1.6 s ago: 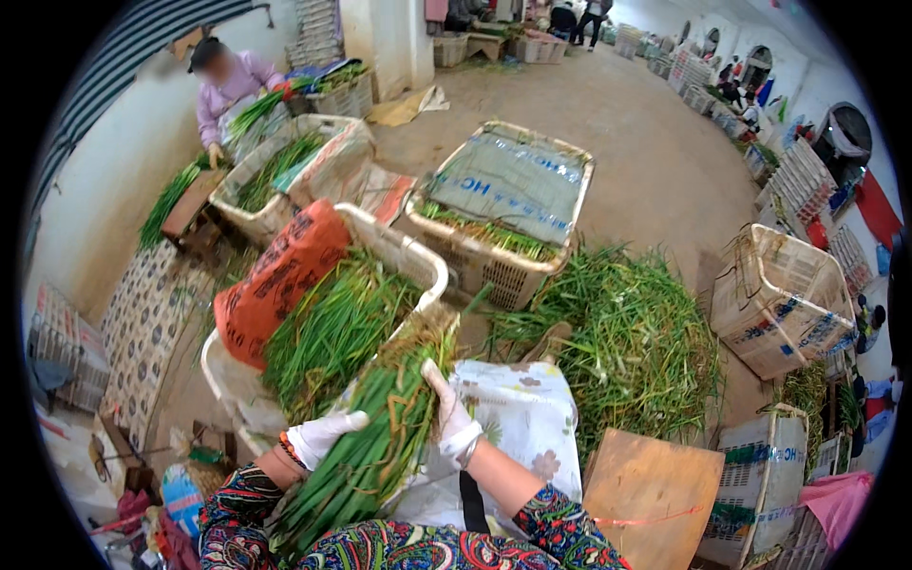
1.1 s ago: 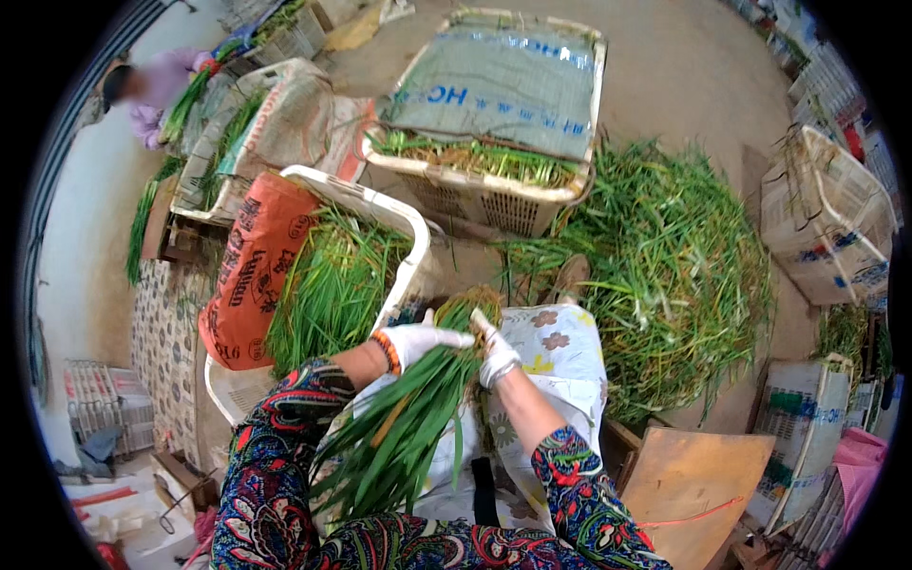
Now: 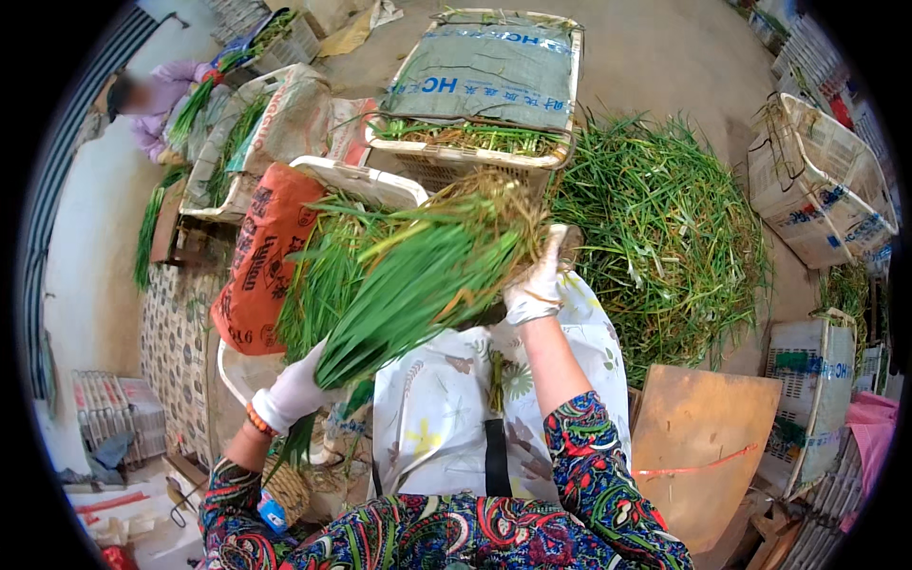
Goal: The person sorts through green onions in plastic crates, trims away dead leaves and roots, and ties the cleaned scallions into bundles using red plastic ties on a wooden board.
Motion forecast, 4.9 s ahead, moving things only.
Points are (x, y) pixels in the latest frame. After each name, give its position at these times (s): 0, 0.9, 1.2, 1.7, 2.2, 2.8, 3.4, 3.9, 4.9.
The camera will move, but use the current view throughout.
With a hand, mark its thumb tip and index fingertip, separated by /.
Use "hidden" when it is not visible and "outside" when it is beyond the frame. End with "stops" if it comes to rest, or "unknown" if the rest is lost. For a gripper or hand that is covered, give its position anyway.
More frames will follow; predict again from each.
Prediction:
bunch of green onions: (420, 278) (425, 365) (424, 369) (432, 359) (430, 356) (419, 373) (413, 353) (424, 352) (414, 353)
left hand: (344, 391)/(341, 340) (364, 444)/(351, 408) (363, 443)/(349, 404) (371, 446)/(353, 409) (369, 442)/(352, 407) (372, 448)/(352, 407) (367, 441)/(350, 404) (366, 433)/(349, 394) (368, 444)/(363, 414)
right hand: (564, 228)/(529, 216) (738, 191)/(721, 172) (632, 207)/(597, 220) (774, 157)/(742, 156) (792, 134)/(796, 143) (492, 316)/(510, 268) (733, 164)/(723, 165) (524, 288)/(520, 285) (510, 308)/(500, 316)

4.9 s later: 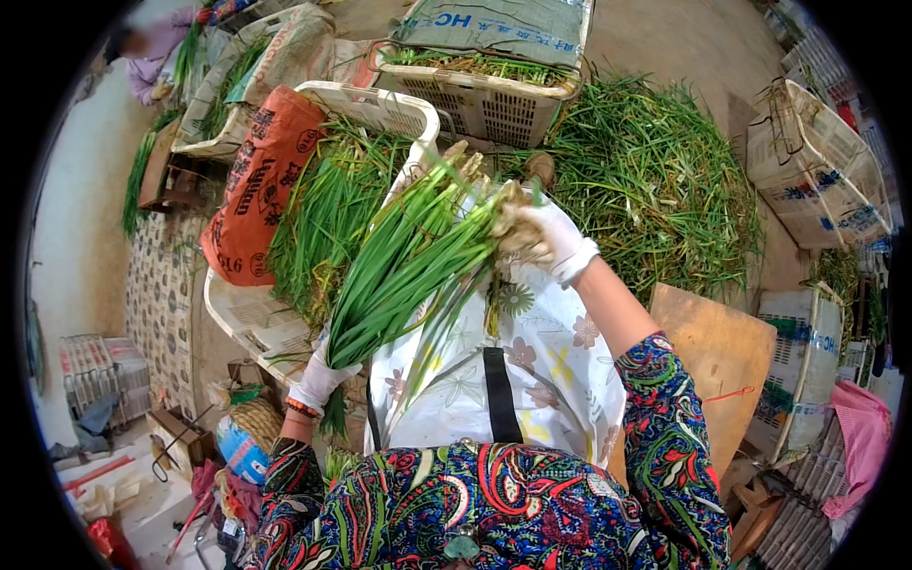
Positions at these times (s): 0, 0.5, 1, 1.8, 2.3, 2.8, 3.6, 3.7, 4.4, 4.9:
bunch of green onions: (413, 259) (422, 259) (409, 261) (409, 265) (406, 269) (409, 265) (418, 264) (416, 264) (412, 282) (416, 275)
left hand: (359, 366)/(353, 335) (363, 370)/(357, 338) (359, 375)/(352, 343) (360, 370)/(355, 336) (357, 373)/(351, 340) (362, 374)/(355, 339) (350, 346)/(337, 306) (350, 344)/(338, 303) (327, 342)/(333, 298) (328, 343)/(330, 298)
right hand: (515, 210)/(504, 220) (757, 120)/(746, 113) (690, 190)/(704, 175) (566, 207)/(563, 210) (558, 204)/(539, 182) (639, 137)/(628, 136) (536, 202)/(540, 182) (515, 213)/(514, 192) (476, 228)/(484, 187) (490, 144)/(499, 150)

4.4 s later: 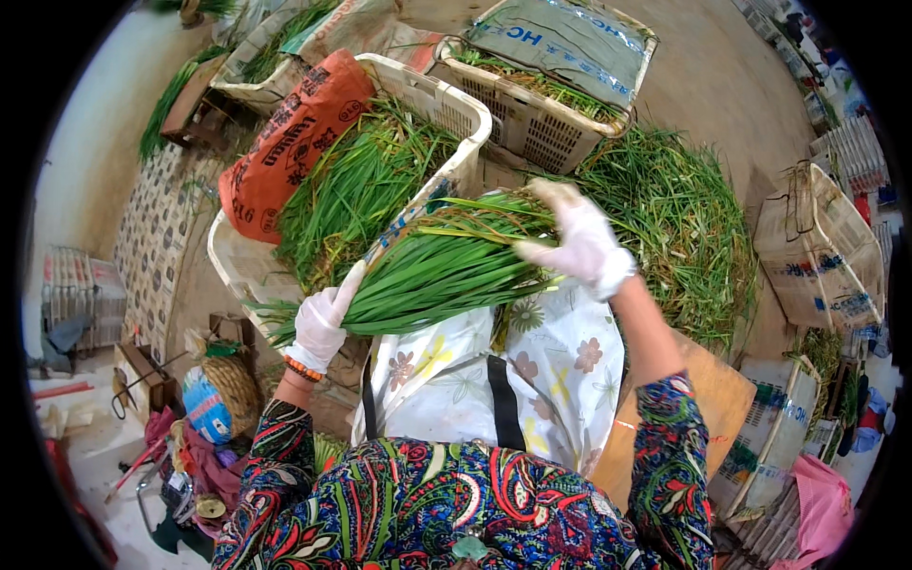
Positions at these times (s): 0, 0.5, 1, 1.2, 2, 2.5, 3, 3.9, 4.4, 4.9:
bunch of green onions: (442, 271) (447, 266) (473, 254) (459, 263) (436, 263) (439, 263) (437, 264) (443, 263) (441, 261) (436, 261)
left hand: (338, 310)/(362, 266) (340, 312)/(358, 266) (383, 320)/(381, 272) (374, 333)/(367, 285) (362, 345)/(356, 308) (377, 344)/(373, 308) stops
right hand: (526, 235)/(540, 199) (555, 161)/(559, 169) (663, 110)/(656, 123) (748, 134)/(745, 148) (620, 121)/(615, 124) (505, 238)/(507, 232) (528, 217)/(527, 236) (662, 209)/(667, 194) (572, 237)/(567, 242) (551, 221)/(552, 206)

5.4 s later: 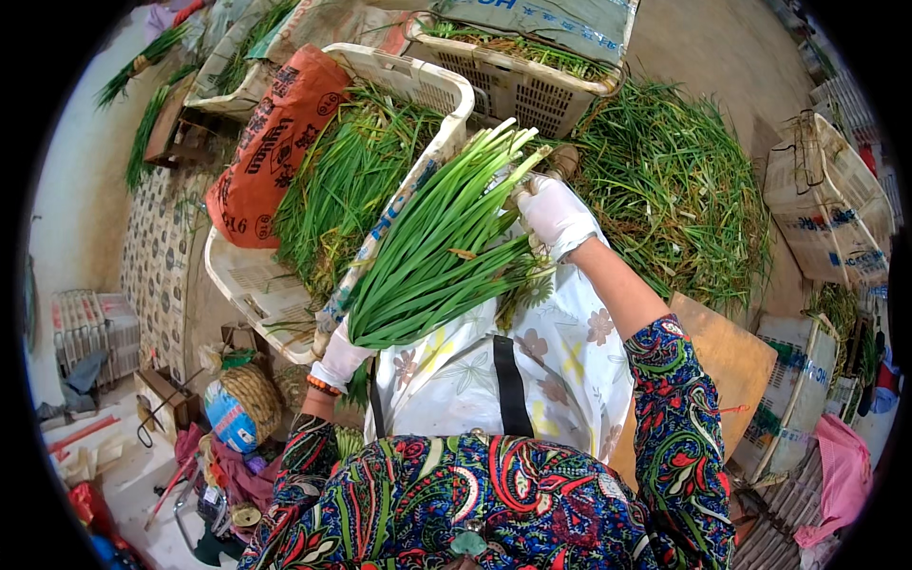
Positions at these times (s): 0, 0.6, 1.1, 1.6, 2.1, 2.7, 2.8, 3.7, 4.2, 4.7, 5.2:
bunch of green onions: (435, 249) (428, 246) (422, 247) (423, 245) (421, 250) (434, 249) (423, 256) (472, 326) (477, 329) (447, 330) (440, 341)
left hand: (384, 340)/(376, 307) (380, 340)/(373, 313) (377, 341)/(371, 317) (377, 343)/(371, 313) (375, 344)/(368, 319) (371, 337)/(362, 297) (351, 328)/(341, 278) (312, 340)/(326, 279) (411, 340)/(420, 334) (405, 355)/(439, 338) (404, 377)/(446, 347)
right hand: (514, 191)/(519, 203) (534, 232)/(533, 226) (585, 229)/(569, 244) (533, 258)/(536, 244) (550, 240)/(545, 213) (703, 166)/(709, 145) (598, 249)/(588, 229) (505, 235)/(462, 215) (595, 212)/(543, 214) (604, 192)/(585, 190) (491, 219)/(494, 236)

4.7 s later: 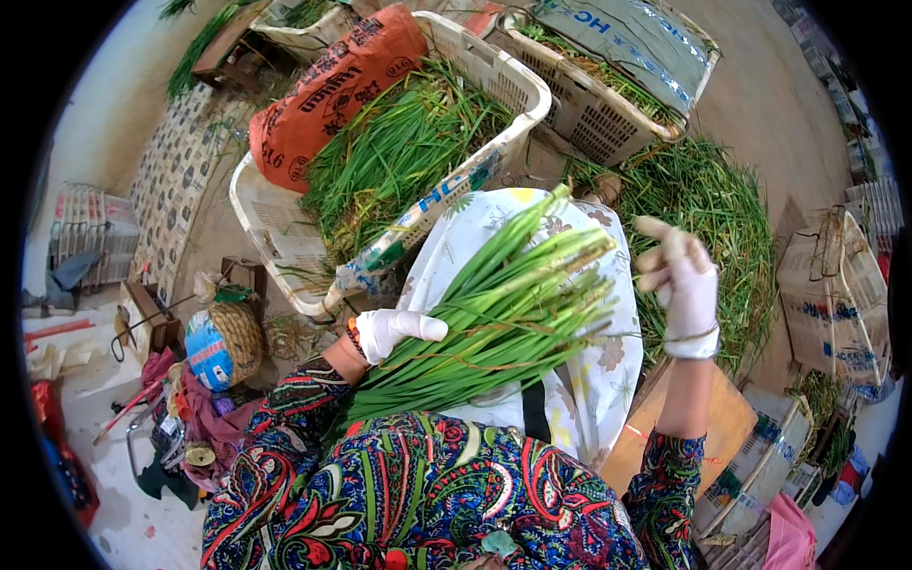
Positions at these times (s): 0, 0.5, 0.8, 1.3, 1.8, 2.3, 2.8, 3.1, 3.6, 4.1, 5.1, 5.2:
bunch of green onions: (484, 316) (483, 324) (470, 311) (478, 298) (492, 316) (503, 317) (496, 296) (493, 291) (495, 293) (504, 293) (495, 292) (494, 291)
left hand: (440, 329)/(470, 323) (437, 350)/(476, 333) (418, 334)/(452, 320) (416, 341)/(449, 313) (452, 372)/(493, 322) (452, 373)/(494, 319) (415, 370)/(459, 325) (410, 347)/(473, 321) (431, 374)/(489, 330) (432, 379)/(477, 328) (415, 356)/(461, 318) (431, 356)/(469, 317)
right hand: (667, 231)/(647, 224) (570, 223)/(563, 240) (552, 332)/(577, 260) (517, 311)/(523, 303) (574, 279)/(570, 244) (637, 216)/(620, 232) (768, 186)/(743, 179) (740, 222)/(770, 207) (579, 262)/(560, 284) (762, 211)/(756, 209) (712, 236)/(699, 238) (704, 228)/(687, 221)

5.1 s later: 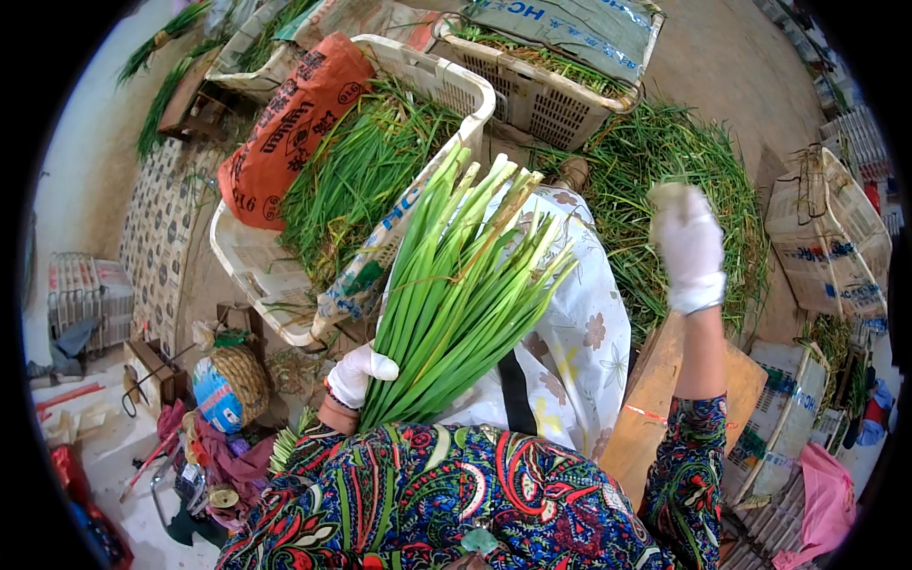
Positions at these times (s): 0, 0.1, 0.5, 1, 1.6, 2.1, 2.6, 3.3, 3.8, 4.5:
left hand: (388, 371)/(430, 328) (401, 368)/(438, 325) (419, 376)/(443, 313) (414, 377)/(439, 318) (415, 381)/(441, 317) (435, 394)/(454, 320) (388, 366)/(426, 317) (380, 349)/(423, 313) (382, 347)/(413, 308) (399, 359)/(440, 326)
right hand: (668, 195)/(655, 200) (655, 188)/(636, 185) (505, 237)/(495, 258) (572, 236)/(554, 231) (510, 271)/(508, 262) (553, 221)/(550, 212) (721, 180)/(731, 158) (491, 320)/(498, 313) (651, 289)/(637, 305) (508, 266)/(494, 257)

